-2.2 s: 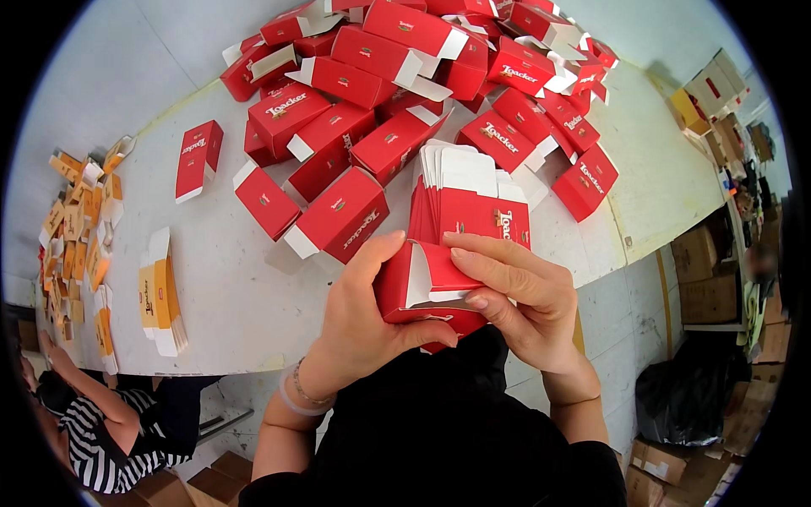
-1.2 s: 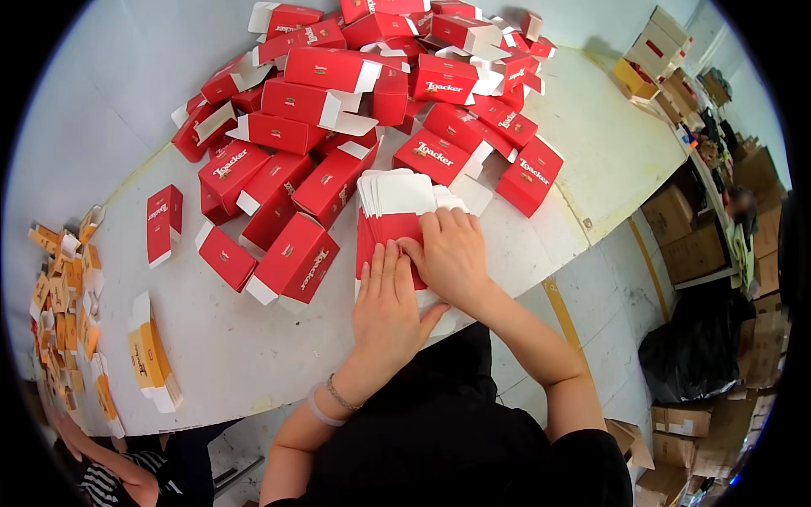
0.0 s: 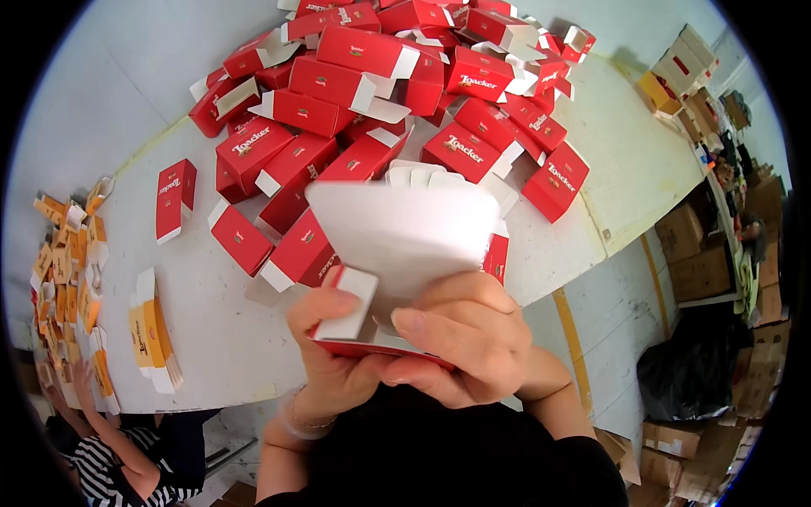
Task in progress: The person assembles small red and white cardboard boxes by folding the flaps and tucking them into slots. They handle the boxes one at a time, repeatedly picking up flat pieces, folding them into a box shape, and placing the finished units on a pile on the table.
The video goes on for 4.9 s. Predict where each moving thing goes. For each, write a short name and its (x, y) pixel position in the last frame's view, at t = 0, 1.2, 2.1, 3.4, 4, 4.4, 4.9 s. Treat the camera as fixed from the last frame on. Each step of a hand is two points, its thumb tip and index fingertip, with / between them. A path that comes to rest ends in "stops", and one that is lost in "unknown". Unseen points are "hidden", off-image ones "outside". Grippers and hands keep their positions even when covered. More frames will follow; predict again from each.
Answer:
red and white Loacker box: (399, 298) (416, 322) hidden (632, 101) stops
red and white Loacker box: hidden (459, 246) (463, 250) (407, 315) (476, 157) (555, 152) (635, 154)
red and white Loacker box: hidden hidden hidden (474, 217) (474, 217) (468, 216) (451, 218)
left hand: (415, 373)/(335, 295) (430, 332)/(374, 245) (476, 308)/(437, 233) (433, 354)/(373, 254) (297, 318)/(268, 194) (478, 290)/(462, 228) (474, 272)/(508, 221)
right hand: (378, 373)/(396, 317) (427, 345)/(400, 273) (461, 223)/(487, 224) (435, 308)/(423, 259) (535, 141)/(494, 120) (499, 210)/(520, 205) (481, 278)/(494, 258)

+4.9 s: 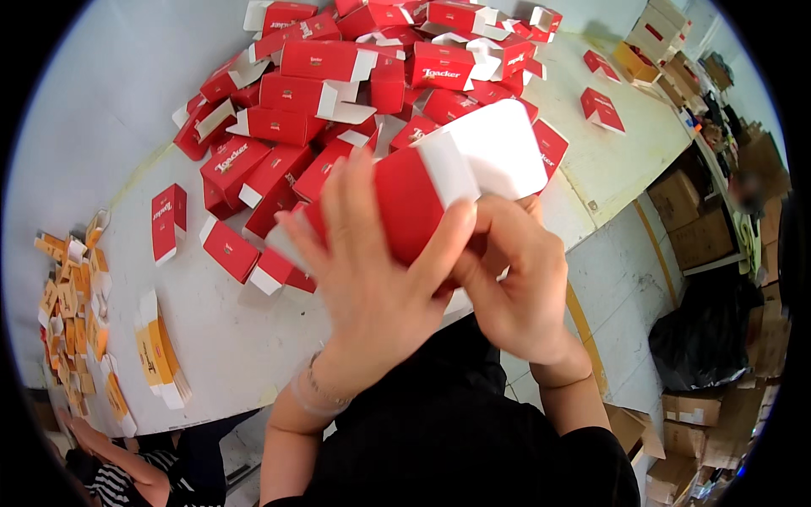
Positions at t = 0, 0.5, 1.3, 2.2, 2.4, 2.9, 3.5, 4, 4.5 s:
red and white Loacker box: (412, 203) (405, 315) (385, 301) (425, 30) stops
red and white Loacker box: hidden hidden (403, 222) (425, 233) (405, 242) (396, 301) (381, 293) (308, 201) (203, 99)
red and white Loacker box: hidden hidden hidden hidden hidden hidden (400, 209) (400, 209) (431, 240)
left hand: (446, 254)/(462, 196) (429, 368)/(365, 284) (405, 332)/(322, 235) (442, 283)/(394, 217) (448, 294)/(366, 212) (415, 349)/(343, 270) (412, 332)/(323, 242) (325, 217)/(255, 150) (445, 288)/(412, 229)
right hand: (446, 256)/(454, 235) (435, 336)/(425, 280) (399, 323)/(373, 265) (402, 206)/(435, 204) (377, 223)/(434, 230) (399, 333)/(397, 281) (415, 279)/(383, 243) (443, 248)/(418, 152) (437, 228)/(460, 194)

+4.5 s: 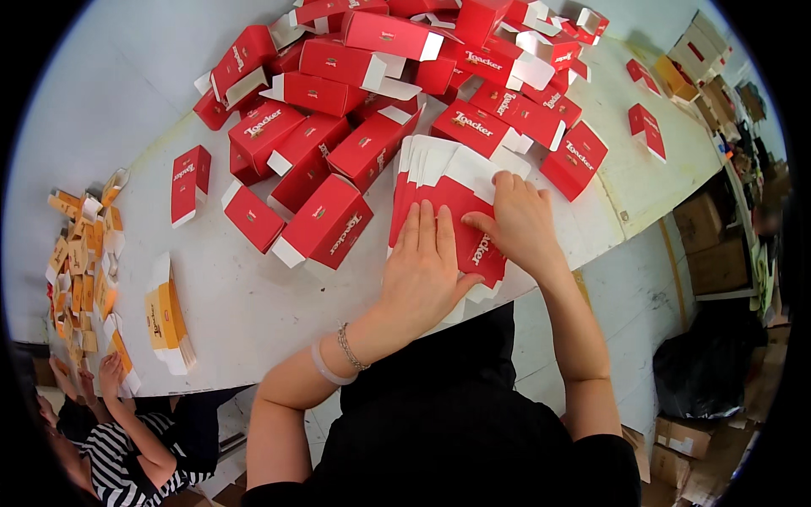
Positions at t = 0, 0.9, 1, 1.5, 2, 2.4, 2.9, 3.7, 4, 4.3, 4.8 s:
red and white Loacker box: (463, 228) (435, 255) (454, 261) (437, 367) (400, 365) (158, 150) (237, 68) (237, 68) (237, 68) hidden hidden
red and white Loacker box: hidden hidden hidden (454, 236) (454, 236) (454, 236) (447, 239) (417, 374) (418, 330) (432, 325) (450, 317)
left hand: (472, 279)/(447, 215) (443, 330)/(388, 255) (451, 333)/(389, 254) (435, 403)/(423, 359) (427, 400)/(364, 333) (198, 173)/(126, 145) (454, 292)/(405, 221) (429, 435)/(387, 347) (446, 392)/(386, 353) (457, 385)/(404, 351) (466, 382)/(398, 270)
right hand: (471, 217)/(497, 185) (460, 399)/(471, 283) (482, 340)/(497, 225) (536, 319)/(456, 305) (410, 402)/(386, 353) (457, 240)/(482, 174) (450, 214)/(476, 204) (435, 395)/(447, 356) (455, 360)/(464, 326) (547, 244)/(448, 260) (492, 324)/(466, 290)

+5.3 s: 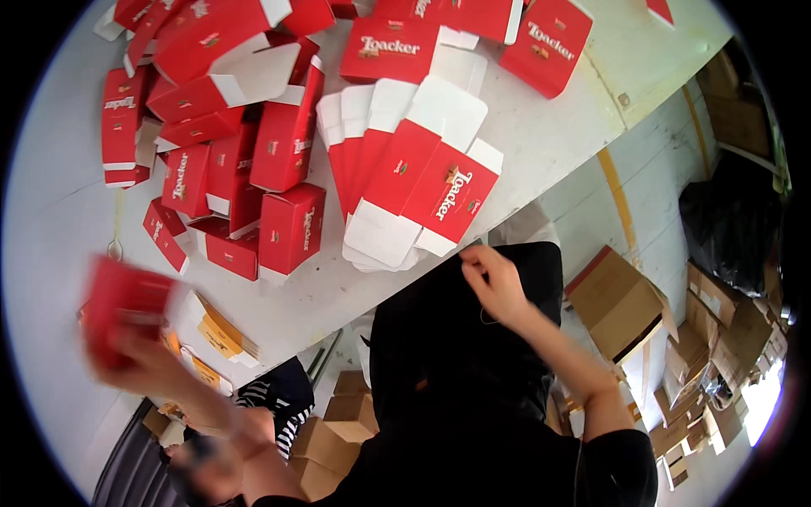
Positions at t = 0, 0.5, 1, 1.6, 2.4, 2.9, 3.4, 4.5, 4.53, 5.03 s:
red and white Loacker box: (129, 311) (162, 182) hidden hidden hidden hidden hidden hidden hidden hidden
red and white Loacker box: (428, 181) (428, 181) (434, 215) (474, 309) (477, 300) (478, 295) (459, 303) (462, 338) (462, 339) (483, 333)
stack of flat red and white box blanks: (405, 172) (405, 172) (417, 200) (473, 309) (537, 290) (478, 310) (443, 308) stops
left hand: (106, 322)/(97, 315) (370, 239)/(300, 181) (407, 225)/(355, 149) (466, 317)/(425, 282) (437, 263)/(429, 250) (336, 262)/(324, 261) (452, 295)/(419, 277) (482, 334)/(444, 331) (481, 333)/(442, 332) (492, 347)/(471, 312)
right hand: (462, 276)/(460, 254) (455, 235)/(454, 223) (478, 242)/(463, 213) (488, 312)/(489, 277) (570, 278)/(554, 255) (500, 278)/(487, 262) (464, 289)/(469, 277) (471, 335)/(477, 329) (471, 339)/(477, 331) (497, 331)/(496, 320)

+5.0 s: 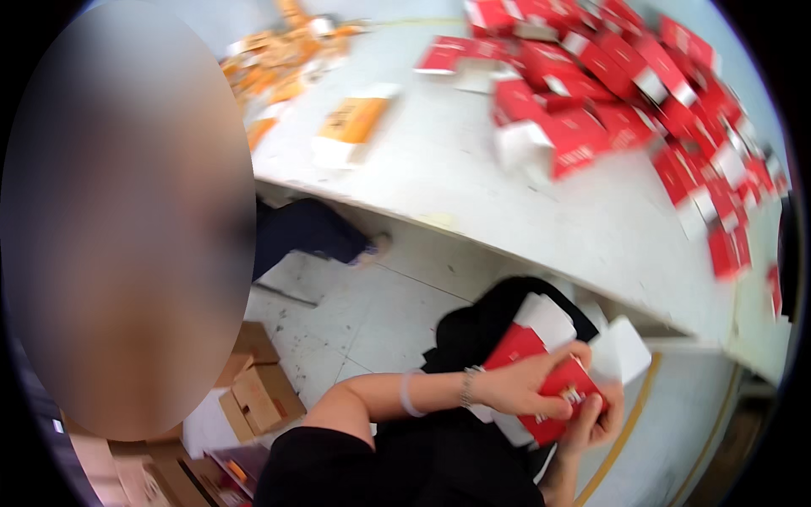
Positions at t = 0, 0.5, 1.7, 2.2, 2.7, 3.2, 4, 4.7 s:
red and white Loacker box: (568, 393) (543, 378) hidden hidden hidden hidden hidden hidden
red and white Loacker box: hidden hidden (524, 379) (559, 379) (549, 393) (540, 382) hidden hidden
red and white Loacker box: hidden hidden hidden hidden hidden hidden (522, 368) (546, 383)
left hand: (565, 413)/(585, 360) (541, 403)/(555, 328) (509, 404)/(522, 343) (541, 419)/(562, 329) (522, 420)/(551, 377) (528, 404)/(551, 331) (510, 402)/(521, 332) (536, 409)/(544, 323)
right hand: (592, 395)/(593, 389) (571, 382)/(573, 357) (518, 384)/(536, 387) (570, 413)/(604, 377) (636, 382)/(610, 359) (565, 395)/(573, 366) (538, 353)/(551, 352) (555, 403)/(578, 371)

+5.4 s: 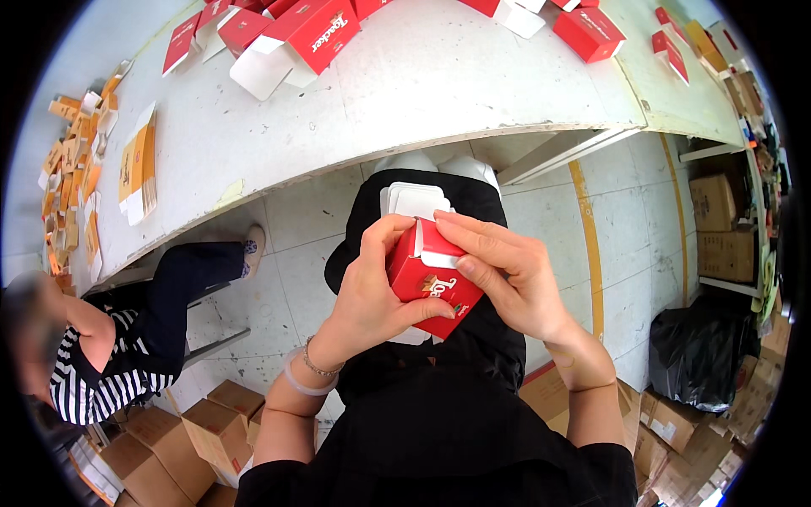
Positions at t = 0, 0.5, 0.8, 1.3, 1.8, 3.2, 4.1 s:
red and white Loacker box: hidden hidden (421, 266) (425, 276) (447, 288) hidden hidden
red and white Loacker box: hidden hidden hidden hidden hidden (423, 280) (441, 282)
left hand: (453, 317)/(407, 221) (409, 284)/(360, 195) (369, 240)/(339, 196) (444, 316)/(395, 237) (460, 317)/(423, 238) (426, 267)/(401, 182) (449, 335)/(430, 265)
right hand: (460, 261)/(443, 224) (445, 246)/(415, 206) (428, 165)/(432, 156) (416, 283)/(432, 274) (478, 292)/(481, 244) (426, 285)/(447, 268) (528, 208)/(464, 208)

